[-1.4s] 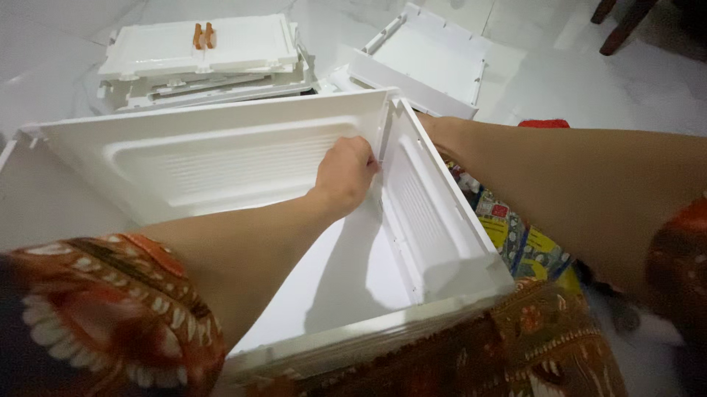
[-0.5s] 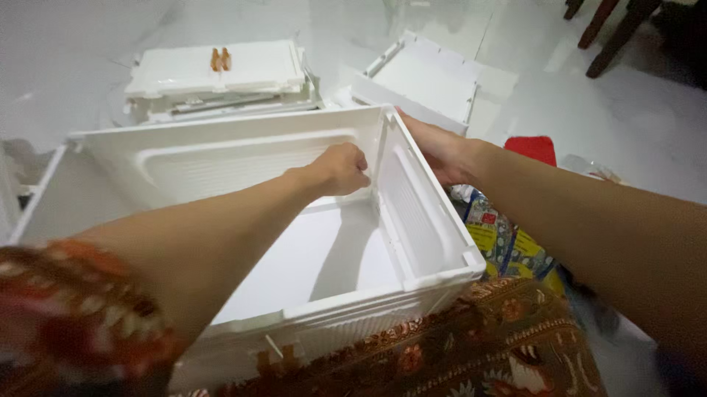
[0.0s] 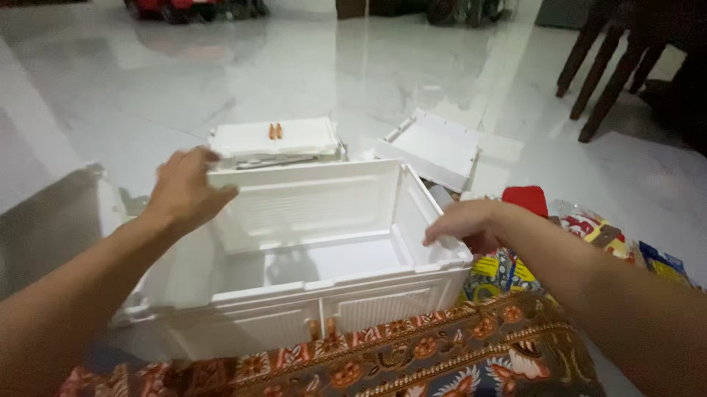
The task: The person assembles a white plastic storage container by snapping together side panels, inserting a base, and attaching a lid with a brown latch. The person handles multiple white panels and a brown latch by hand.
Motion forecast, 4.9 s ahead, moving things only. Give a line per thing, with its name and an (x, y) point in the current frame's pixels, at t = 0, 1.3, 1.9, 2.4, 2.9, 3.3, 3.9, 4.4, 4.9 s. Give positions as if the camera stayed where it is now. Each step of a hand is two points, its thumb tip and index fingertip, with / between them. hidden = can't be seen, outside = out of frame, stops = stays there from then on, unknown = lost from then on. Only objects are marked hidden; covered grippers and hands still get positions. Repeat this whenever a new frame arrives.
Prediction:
white plastic storage container: (309, 256) (306, 252) (305, 264) (318, 245) (367, 185) (330, 234) (346, 230) (339, 231) (353, 234)
left hand: (236, 194)/(216, 160) (164, 229)/(153, 223) (172, 287)/(174, 296) (186, 272)/(192, 274) (220, 191)/(218, 187) (189, 228)/(181, 238) (396, 69)/(386, 127) (403, 100)/(402, 114) (314, 92)/(321, 93)
right hand: (425, 242)/(431, 242) (441, 223)/(432, 214) (434, 250)/(437, 242) (461, 228)/(461, 228) (523, 184)/(519, 186) (485, 197)/(479, 208) (448, 134)/(454, 144) (366, 128)/(411, 129) (408, 67)/(414, 68)

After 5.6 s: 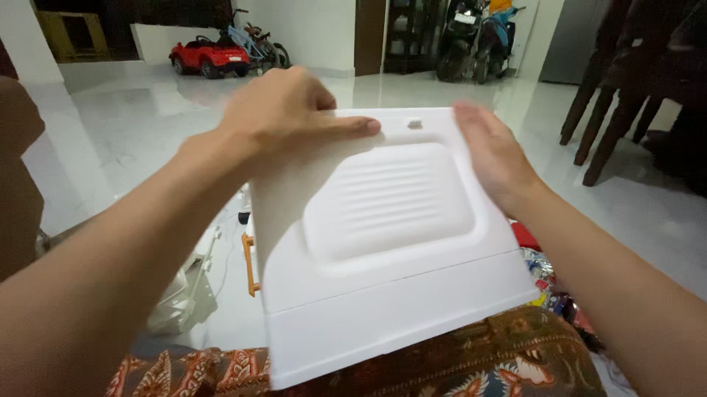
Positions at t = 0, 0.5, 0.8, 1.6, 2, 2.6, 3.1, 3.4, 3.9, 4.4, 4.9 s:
white plastic storage container: (381, 232) (373, 207) (371, 209) (363, 212) (355, 216) (355, 230) (354, 229) (358, 230) (354, 239) (355, 242) (354, 247)
brown plastic latch: hidden hidden hidden hidden (529, 245) (448, 134) (377, 156) (382, 153) (379, 160) (375, 162) (384, 169)
left hand: (371, 134)/(325, 141) (377, 135)/(335, 128) (373, 142)/(334, 137) (366, 149)/(316, 151) (356, 146)/(329, 158) (346, 152)/(343, 164) (335, 128)/(319, 123) (340, 130)/(332, 140) (340, 137)/(339, 148) (344, 142)/(339, 145) (346, 186)/(353, 167)
right hand: (464, 106)/(446, 116) (509, 242)/(528, 225) (517, 272)/(527, 251) (536, 289)/(538, 269) (522, 249)/(529, 243) (446, 126)/(448, 137) (384, 146)/(378, 159) (390, 147)/(385, 157) (386, 153)/(376, 163) (384, 156)/(374, 163) (389, 163)/(379, 170)

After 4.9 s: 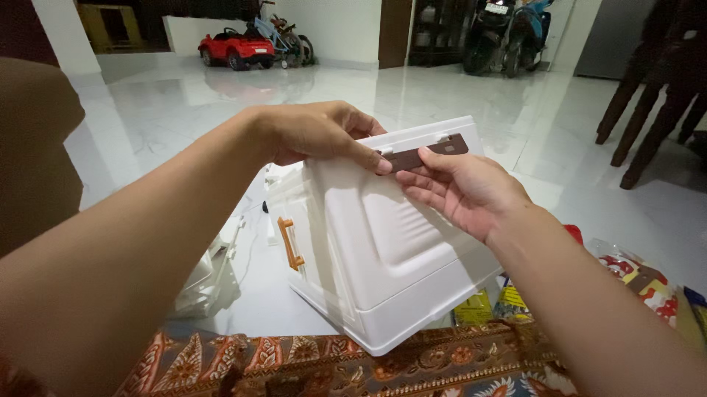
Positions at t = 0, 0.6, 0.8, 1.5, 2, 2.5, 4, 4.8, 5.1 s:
white plastic storage container: (387, 234) (388, 238) (387, 234) (365, 247) (346, 250) (336, 274) (333, 281) (324, 283) (327, 283)
brown plastic latch: (420, 156) (419, 164) (403, 160) (364, 177) (348, 182) (348, 223) (361, 217) (347, 217) (347, 214)
left hand: (381, 171)/(387, 153) (385, 175)/(391, 167) (362, 168)/(372, 162) (315, 179)/(331, 171) (303, 187)/(317, 172) (327, 226)/(344, 197) (308, 242)/(311, 228) (312, 270)/(319, 210) (315, 264)/(322, 211)
right hand: (424, 149)/(413, 157) (455, 143)/(448, 159) (451, 138)/(452, 116) (413, 161)/(414, 157) (392, 163)/(404, 170) (392, 197)/(399, 208) (348, 220)/(335, 235) (339, 222)/(331, 233) (335, 218)/(327, 231)

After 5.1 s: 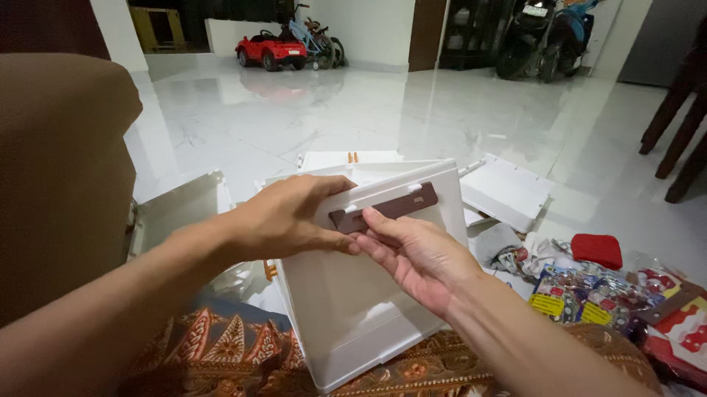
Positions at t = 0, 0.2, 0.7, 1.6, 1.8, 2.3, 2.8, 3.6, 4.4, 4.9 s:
white plastic storage container: (367, 270) (361, 269) (367, 274) (367, 270) (368, 271) (361, 248) (359, 248) (365, 252) (370, 246) (358, 254)
brown plastic latch: (384, 208) (383, 210) (390, 211) (443, 227) hidden hidden hidden hidden hidden hidden
left hand: (358, 251)/(363, 204) (353, 255)/(360, 205) (288, 254)/(300, 224) (285, 215)/(301, 188) (269, 229)/(275, 196) (275, 231)/(261, 230) (309, 248)/(301, 240) (269, 241)/(300, 238) (270, 265)/(259, 243) (312, 241)/(287, 223)
right hand: (373, 211)/(364, 224) (371, 208)/(363, 223) (401, 181)/(429, 231) (359, 237)/(370, 219) (408, 233)/(413, 209) (465, 221)/(458, 190) (458, 224)/(459, 193) (350, 245)/(376, 227) (312, 313)/(309, 300) (402, 261)/(398, 261)

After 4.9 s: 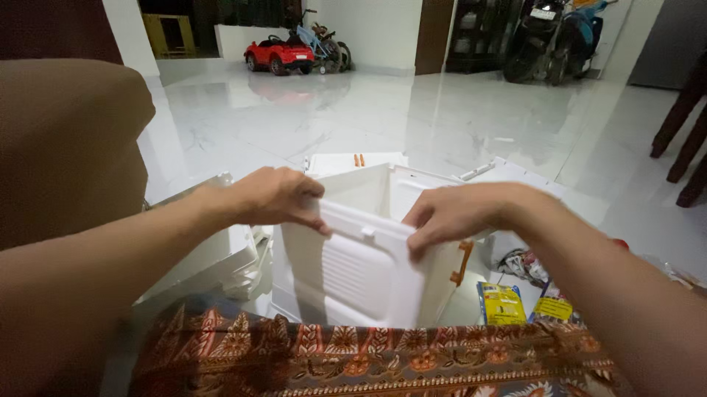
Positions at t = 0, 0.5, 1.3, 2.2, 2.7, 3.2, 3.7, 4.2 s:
white plastic storage container: (370, 251) (376, 235) (389, 269) (373, 252) stops
brown plastic latch: (671, 310) (671, 310) (671, 310) (671, 310) (671, 310) outside outside (652, 139)
left hand: (327, 237)/(303, 220) (370, 182)/(346, 156) (390, 220)/(364, 218) (575, 197)/(546, 172) (626, 263)/(627, 237) (611, 285)/(609, 256) (610, 271)/(605, 246) (592, 194)/(601, 177)
right hand: (416, 257)/(412, 258) (450, 173)/(449, 175) (466, 216)/(453, 208) (550, 237)/(555, 233) (630, 287)/(662, 274) (653, 310)/(684, 295) (663, 275)/(682, 266) (586, 150)/(590, 141)

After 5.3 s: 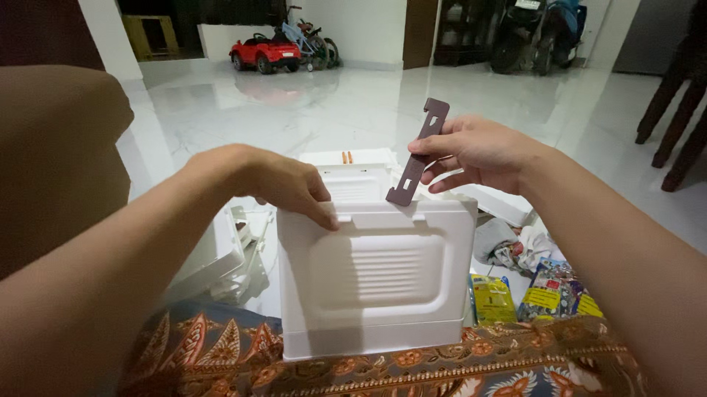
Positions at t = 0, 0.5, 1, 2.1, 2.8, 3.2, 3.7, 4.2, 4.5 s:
white plastic storage container: (373, 265) (384, 247) (386, 211) (377, 228) (363, 249) (339, 271) (352, 266) (342, 269) (344, 273)
brown plastic latch: (419, 152) (422, 122) (419, 145) (399, 154) (356, 186) (352, 218) (355, 216) (351, 216) (355, 241)
left hand: (339, 230)/(327, 225) (342, 190)/(334, 197) (355, 121)/(343, 139) (360, 163)/(350, 167) (321, 196)/(315, 200) (310, 234)/(314, 227) (415, 189)/(405, 187) (397, 175)/(400, 194) (397, 179)/(400, 191)
right hand: (412, 147)/(413, 154) (433, 113)/(427, 123) (429, 140)/(422, 148) (416, 144)/(410, 157) (401, 165)/(410, 179) (390, 192)/(397, 194) (405, 197)/(398, 198) (408, 208)/(399, 204) (405, 218)/(399, 212)

